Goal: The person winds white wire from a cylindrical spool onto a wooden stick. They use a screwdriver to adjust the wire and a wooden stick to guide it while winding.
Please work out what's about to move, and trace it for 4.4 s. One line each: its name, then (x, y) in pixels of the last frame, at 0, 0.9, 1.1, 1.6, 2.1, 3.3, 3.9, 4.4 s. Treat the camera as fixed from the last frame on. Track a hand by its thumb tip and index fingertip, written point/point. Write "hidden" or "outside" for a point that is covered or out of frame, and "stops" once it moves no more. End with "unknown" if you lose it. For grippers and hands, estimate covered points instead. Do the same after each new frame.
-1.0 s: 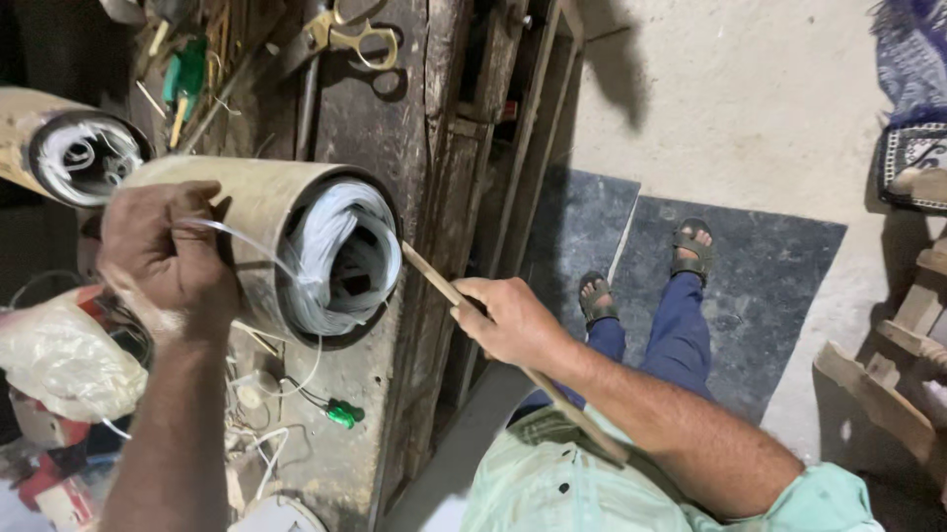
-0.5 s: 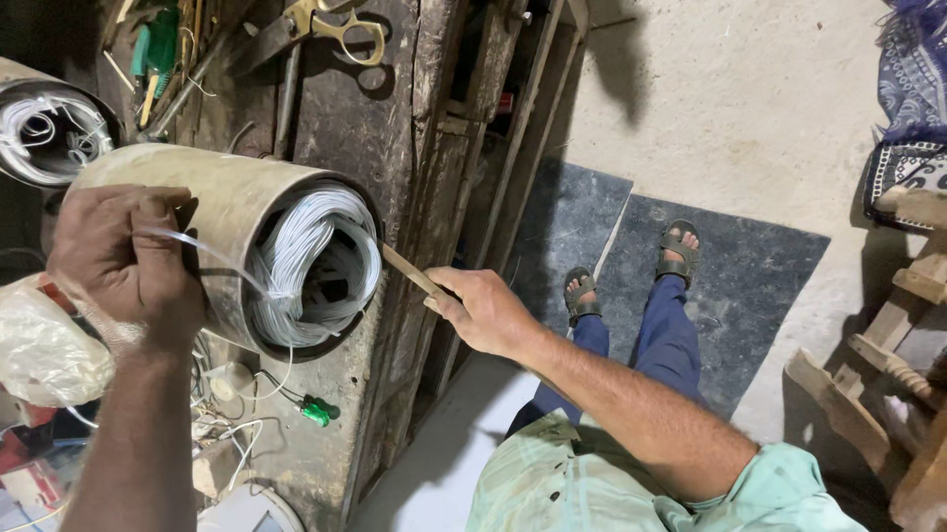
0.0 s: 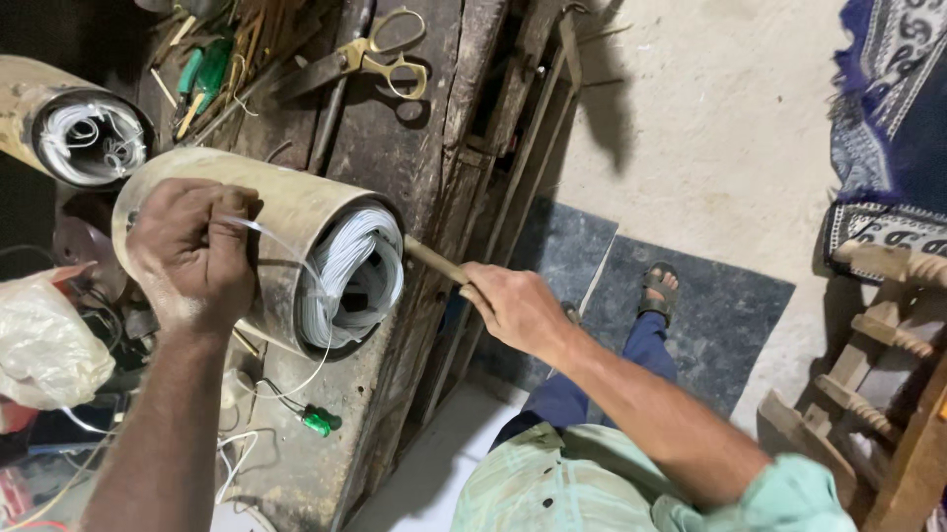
wooden stick: (496, 296) (496, 247) (534, 270) (491, 309) (486, 269) (476, 255) (488, 249) (498, 243)
beige metal cylinder with white wire windings: (259, 248) (239, 251) (237, 250) (229, 255) (235, 254) (245, 250) stops
left hand: (233, 198)/(246, 201) (238, 195)/(245, 206) (243, 192)/(249, 205) (243, 189)/(249, 201) (243, 188)/(248, 201) (257, 173)/(263, 188) (262, 176)/(264, 183) (264, 175)/(270, 183)
right hand: (462, 293)/(463, 272) (438, 248)/(467, 244) (454, 255)/(483, 255) (444, 268)/(445, 253) (449, 253)/(447, 230) (457, 271)/(458, 246) (436, 237)/(457, 236) (420, 233)/(445, 228)

